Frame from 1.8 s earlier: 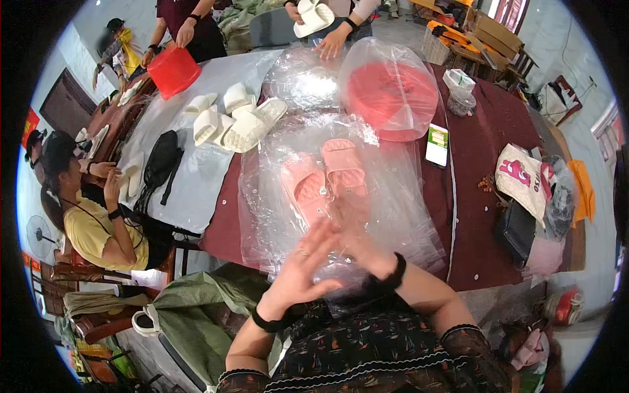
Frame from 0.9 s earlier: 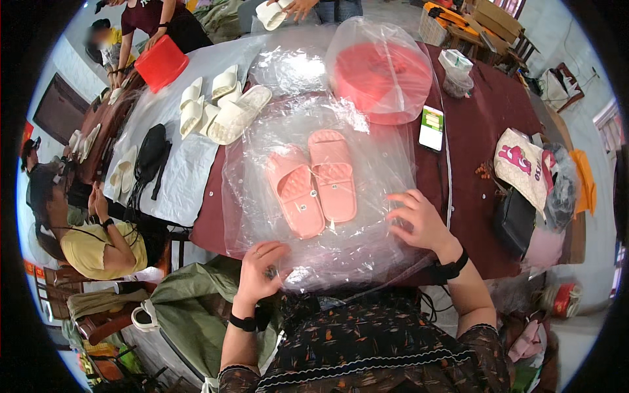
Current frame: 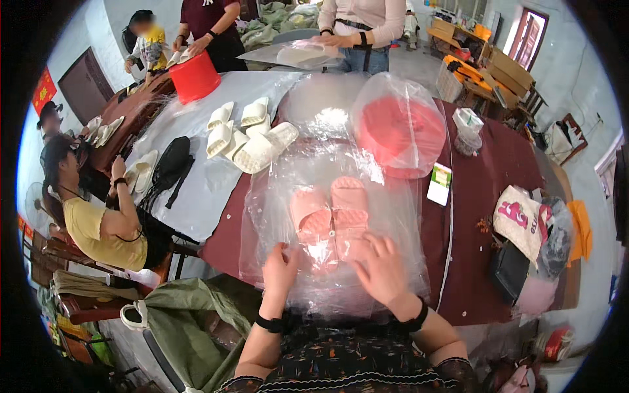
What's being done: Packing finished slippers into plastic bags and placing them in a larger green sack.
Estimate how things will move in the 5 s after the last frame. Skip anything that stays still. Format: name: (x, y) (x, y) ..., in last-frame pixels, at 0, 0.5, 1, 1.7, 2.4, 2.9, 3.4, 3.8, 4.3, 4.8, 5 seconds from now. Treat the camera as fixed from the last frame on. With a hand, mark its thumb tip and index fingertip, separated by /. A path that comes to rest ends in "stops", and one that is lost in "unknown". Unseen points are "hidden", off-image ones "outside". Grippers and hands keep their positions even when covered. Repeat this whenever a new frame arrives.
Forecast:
pair of pink slippers in a clear plastic bag: (329, 223) (334, 215) (340, 219) (329, 221) (311, 231) (238, 267) (199, 322) hidden hidden hidden hidden
left hand: (300, 253)/(284, 246) (323, 243)/(309, 224) (325, 242)/(324, 229) (318, 254)/(325, 246) (302, 257)/(309, 248) (236, 300)/(243, 285) (207, 332)/(200, 332) (228, 309)/(234, 311) (195, 291)/(184, 287) (253, 137)/(255, 144) (256, 143)/(256, 149)
right hand: (359, 259)/(367, 232) (350, 257)/(358, 233) (360, 255)/(376, 225) (349, 234)/(361, 229) (351, 253)/(351, 234) (343, 265)/(349, 240) (345, 260)/(350, 235) (337, 268)/(343, 242) (337, 265)/(346, 240) (335, 270)/(343, 245) (334, 272)/(344, 247)

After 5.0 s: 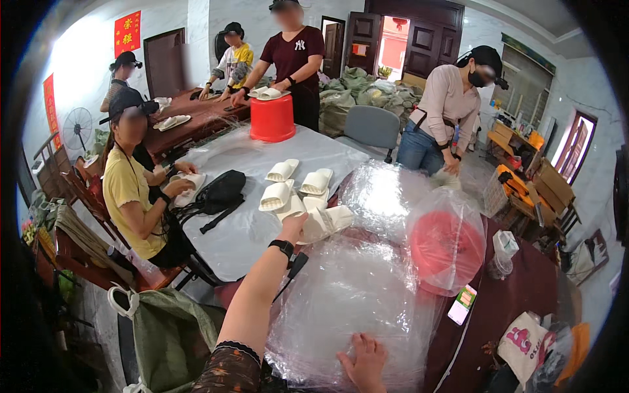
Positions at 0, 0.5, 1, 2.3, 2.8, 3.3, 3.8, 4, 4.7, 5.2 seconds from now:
pair of cream slippers: (323, 223) (277, 197) (299, 265) (356, 306) (352, 297) (383, 330) (394, 358) (413, 365) (369, 385) (378, 365)
clear plastic bag: hidden hidden hidden hidden hidden (332, 309) (345, 308) (344, 306) (356, 312) (357, 322)
left hand: (308, 212)/(305, 217) (254, 165)/(254, 161) (290, 175)/(307, 152) (334, 349)/(335, 309) (336, 346)/(337, 308) (334, 344)/(322, 308) (341, 337)/(350, 324) (343, 317)/(344, 314) (345, 331)/(347, 327) (354, 366)/(360, 365)
right hand: (338, 356)/(356, 338) (346, 354)/(364, 335) (343, 352)/(359, 334) (370, 313)/(379, 313) (352, 292)/(363, 302) (388, 325)/(394, 336) (402, 354)/(404, 364) (423, 363)/(423, 372) outside/(383, 385) (382, 367)/(389, 367)

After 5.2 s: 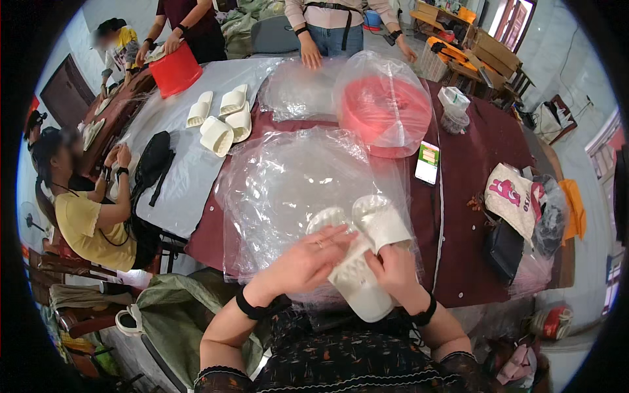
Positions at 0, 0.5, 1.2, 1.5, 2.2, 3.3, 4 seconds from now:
pair of cream slippers: (362, 253) (318, 232) (319, 190) (318, 189) (311, 187) (314, 190) (317, 198)
left hand: (333, 262)/(338, 259) (375, 287)/(374, 288) (300, 240)/(277, 221) (306, 239)/(285, 222) (280, 229)/(283, 226) (274, 242)/(271, 222) (277, 230)/(277, 220)
right hand: (366, 254)/(375, 252) (280, 181)/(290, 189) (310, 208)/(327, 182) (309, 186)/(324, 184) (305, 209)/(308, 193) (378, 207)/(375, 209) (361, 221)/(365, 211)

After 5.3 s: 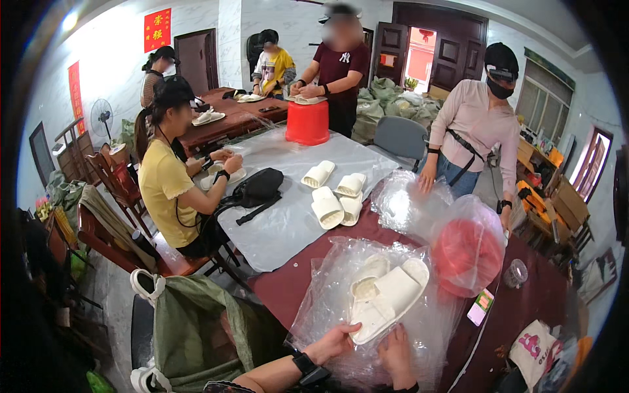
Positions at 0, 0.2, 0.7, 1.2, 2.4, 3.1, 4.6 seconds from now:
pair of cream slippers: (386, 293) (386, 293) (312, 271) (185, 320) hidden hidden hidden
clear plastic bag: (383, 295) (383, 295) (312, 271) (185, 320) hidden hidden hidden
pair of cream slippers: (336, 208) (336, 208) (336, 208) (336, 208) (336, 208) (323, 202) (388, 307)
left hand: (359, 324)/(368, 323) (357, 325)/(367, 322) (291, 321)/(293, 303) (194, 350)/(176, 340) (278, 248)/(265, 225) (321, 194)/(306, 195) (369, 334)/(366, 313)
right hand: (376, 343)/(391, 326) (370, 350)/(385, 328) (365, 351)/(384, 331) (373, 344)/(387, 322) (367, 347)/(386, 327) (363, 348)/(381, 330) (403, 335)/(414, 318)

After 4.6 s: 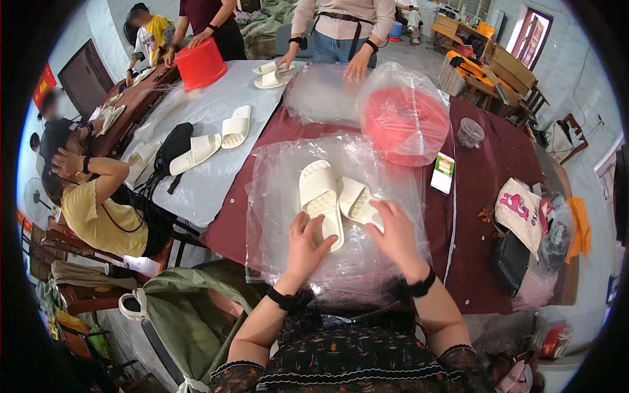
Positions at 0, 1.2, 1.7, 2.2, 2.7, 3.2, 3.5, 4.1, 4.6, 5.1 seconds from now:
pair of cream slippers: (337, 203) (336, 199) (353, 185) (370, 208) (372, 221) (384, 237) (383, 249) (364, 277) (380, 263) (364, 221)
clear plastic bag: (336, 221) (336, 221) (336, 221) (336, 221) (336, 221) (336, 221) (318, 213) (359, 218) stops
left hand: (334, 239)/(320, 218) (334, 250)/(318, 216) (328, 272)/(324, 237) (343, 259)/(336, 216) (332, 267)/(332, 237) (338, 262)/(336, 234) (339, 250)/(339, 232) (326, 227)/(334, 219) (339, 245)/(351, 226) (365, 270)/(385, 246)
right hand: (367, 228)/(370, 205) (334, 197)/(345, 198) (360, 183)/(366, 189) (374, 210)/(381, 214) (372, 215)/(382, 216) (395, 233)/(400, 235) (398, 252)/(402, 252) (379, 282)/(382, 278) (373, 269)/(382, 268) (363, 231)/(366, 227)

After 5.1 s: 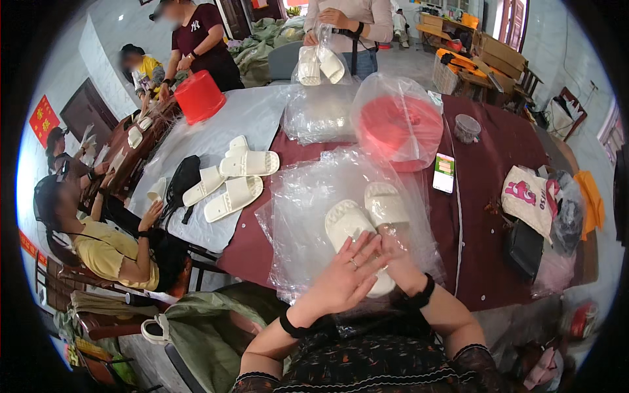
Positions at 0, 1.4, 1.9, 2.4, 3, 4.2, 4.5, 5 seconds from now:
pair of cream slippers: (369, 231) (343, 217) (349, 209) (345, 213) (340, 216) (239, 339) hidden hidden
clear plastic bag: (346, 226) (372, 210) (374, 194) (376, 190) (308, 188) (230, 339) hidden hidden
left hand: (371, 277)/(388, 252) (298, 264)/(300, 265) (298, 240)/(293, 239) (306, 247)/(311, 230) (328, 247)/(331, 240) (241, 347)/(224, 360) (221, 265)/(201, 259) (250, 186)/(230, 177)
right hand: (369, 241)/(372, 237) (408, 234)/(409, 239) (409, 211)/(415, 213) (384, 231)/(383, 223) (363, 259)/(362, 240) (361, 269)/(361, 239) (361, 268)/(362, 238) (360, 273)/(362, 245)

